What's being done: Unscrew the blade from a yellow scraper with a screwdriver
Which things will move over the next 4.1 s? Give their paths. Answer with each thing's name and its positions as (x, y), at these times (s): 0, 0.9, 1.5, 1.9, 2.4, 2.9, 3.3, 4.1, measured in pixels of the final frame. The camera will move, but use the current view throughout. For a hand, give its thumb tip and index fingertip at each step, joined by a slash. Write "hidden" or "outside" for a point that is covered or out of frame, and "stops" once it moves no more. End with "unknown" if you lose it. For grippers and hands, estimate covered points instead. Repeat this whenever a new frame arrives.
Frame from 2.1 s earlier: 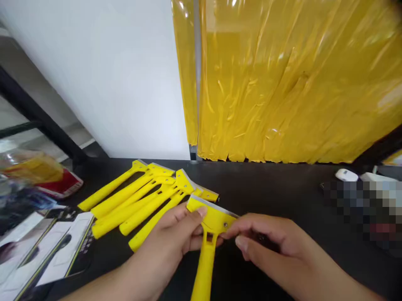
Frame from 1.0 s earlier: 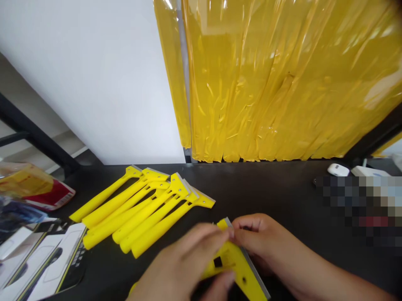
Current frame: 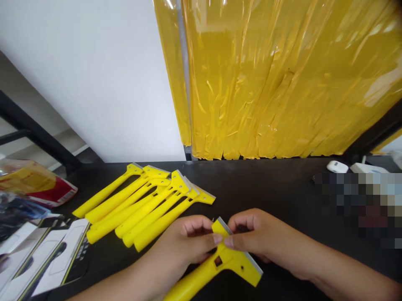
yellow scraper: (217, 263) (224, 257) (222, 250) (223, 255) (227, 256) (228, 256) (199, 219) (206, 223)
small screwdriver with dark red handle: hidden (249, 225) (249, 218) (251, 222) (252, 220) (251, 221) (262, 195) hidden
left hand: (226, 234)/(219, 241) (226, 231)/(221, 233) (223, 224)/(223, 231) (221, 229)/(222, 237) (224, 229)/(226, 236) (226, 235)/(227, 238) (200, 200)/(199, 203) (203, 202)/(207, 209)
right hand: (220, 241)/(235, 248) (229, 246)/(240, 247) (226, 237)/(236, 237) (231, 246)/(244, 241) (235, 245)/(247, 239) (235, 243)/(246, 239) (240, 196)/(238, 201) (231, 236)/(228, 241)

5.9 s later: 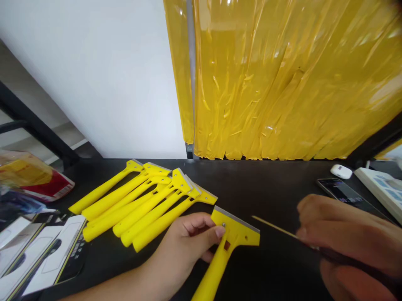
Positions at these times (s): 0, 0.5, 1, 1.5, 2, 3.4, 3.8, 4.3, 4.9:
yellow scraper: (225, 249) (227, 249) (227, 249) (224, 244) (219, 241) (215, 235) (216, 237) (214, 234) (214, 233)
small screwdriver with dark red handle: (308, 242) (287, 243) (267, 244) (257, 230) (255, 224) (247, 218) (251, 223) (245, 220) (246, 218)
small silver screw: (224, 224) (226, 224) (229, 225) (224, 222) (222, 219) (216, 214) (217, 215) (214, 212) (214, 211)
left hand: (227, 227)/(224, 239) (229, 230)/(225, 237) (230, 230)/(226, 239) (226, 223)/(222, 236) (224, 220)/(219, 234) (219, 215)/(216, 227) (220, 218)/(215, 230) (217, 213)/(214, 226) (216, 214)/(214, 225)

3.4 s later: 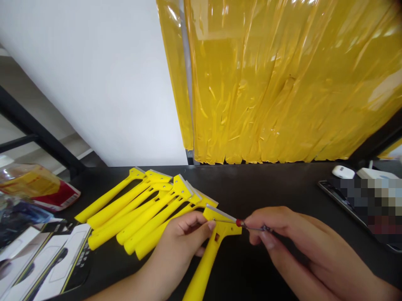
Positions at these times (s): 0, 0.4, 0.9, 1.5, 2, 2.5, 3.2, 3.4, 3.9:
yellow scraper: (215, 241) (216, 244) (214, 240) (214, 239) (213, 237) (212, 240) (193, 223) (189, 216) (190, 223)
small screwdriver with dark red handle: (243, 223) (247, 229) (242, 225) (243, 223) (240, 220) (244, 228) (268, 174) (237, 202) (226, 218)
small silver screw: (214, 220) (215, 222) (212, 218) (212, 217) (212, 215) (213, 218) (198, 209) (194, 207) (186, 202)
left hand: (219, 221)/(216, 233) (220, 223)/(216, 236) (217, 219)/(215, 232) (216, 220)/(215, 231) (216, 220)/(220, 222) (220, 223)/(223, 222) (199, 200)/(205, 206) (193, 194)/(199, 191) (202, 202)/(209, 214)
right hand: (265, 233)/(248, 227) (260, 237)/(255, 240) (256, 237)/(249, 231) (257, 231)/(251, 226) (261, 230)/(247, 224) (258, 237)/(263, 252) (253, 176)/(252, 186) (231, 204)/(222, 205) (227, 219)/(219, 221)

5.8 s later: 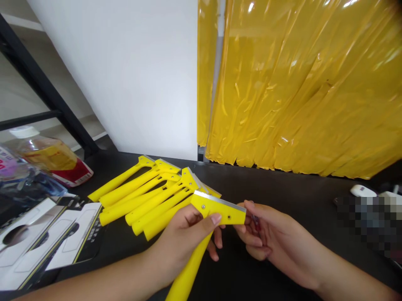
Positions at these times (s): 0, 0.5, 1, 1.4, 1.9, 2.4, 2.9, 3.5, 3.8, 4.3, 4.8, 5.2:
yellow scraper: (207, 232) (211, 233) (210, 230) (200, 223) (201, 225) (201, 229) (208, 236) (209, 236) (208, 233) (208, 233) (210, 234) (209, 231)
small screwdriver with dark red handle: (255, 221) (251, 207) (247, 207) (243, 212) (239, 210) (245, 207) (251, 234) (246, 235) (248, 234) (249, 229) (248, 227) (256, 208)
small silver screw: (203, 207) (205, 211) (204, 211) (196, 199) (197, 201) (199, 203) (206, 211) (207, 212) (206, 210) (207, 211) (208, 212) (205, 209)
left hand: (223, 216)/(227, 225) (226, 217)/(234, 222) (225, 217)/(229, 220) (212, 202)/(221, 215) (215, 204)/(222, 218) (216, 206)/(222, 220) (224, 216)/(226, 233) (226, 217)/(229, 237) (224, 215)/(228, 234) (225, 217)/(229, 234) (227, 218)/(229, 237) (223, 212)/(226, 230)
right hand: (245, 203)/(240, 221) (241, 213)/(243, 222) (233, 206)/(233, 221) (237, 211)/(227, 205) (239, 212)/(229, 206) (245, 209)/(241, 211) (241, 227)/(233, 228) (237, 231)/(229, 232) (240, 230)/(228, 228) (237, 231)/(234, 233) (235, 230)/(234, 233) (250, 214)/(242, 208)

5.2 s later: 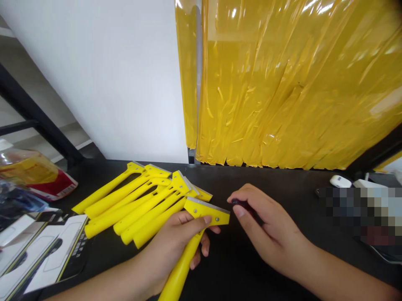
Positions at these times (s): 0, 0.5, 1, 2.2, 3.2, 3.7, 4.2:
small screwdriver with dark red handle: (242, 206) (257, 240) (247, 231) (245, 223) (236, 224) (238, 227) (241, 224)
right hand: (237, 212)/(229, 206) (259, 247)/(257, 245) (258, 236)/(246, 233) (247, 224)/(248, 233) (252, 230)/(236, 233) (249, 236)/(241, 247) (249, 229)/(241, 241)

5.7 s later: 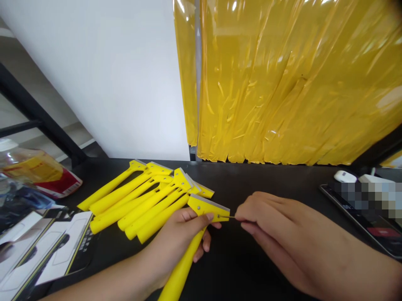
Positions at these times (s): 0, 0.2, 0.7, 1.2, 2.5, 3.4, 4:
yellow scraper: (201, 231) (202, 231) (202, 230) (204, 227) (204, 224) (202, 219) (196, 220)
small screwdriver with dark red handle: (241, 218) (245, 222) (245, 218) (263, 206) (236, 192) (236, 176) (244, 210)
small silver screw: (199, 207) (200, 209) (200, 207) hidden (202, 202) (200, 198) (194, 200)
small silver screw: (219, 216) (219, 218) (220, 215) (223, 214) (223, 209) (221, 203) (213, 205)
left hand: (214, 211)/(218, 227) (215, 213)/(220, 229) (215, 212)/(220, 225) (206, 203)/(218, 210) (213, 207)/(220, 207) (206, 203)/(211, 205) (206, 202)/(210, 221)
right hand: (253, 227)/(248, 241) (251, 226)/(253, 236) (249, 223)/(248, 227) (267, 207)/(260, 193) (238, 192)/(229, 193) (235, 199)/(226, 177) (245, 223)/(233, 210)

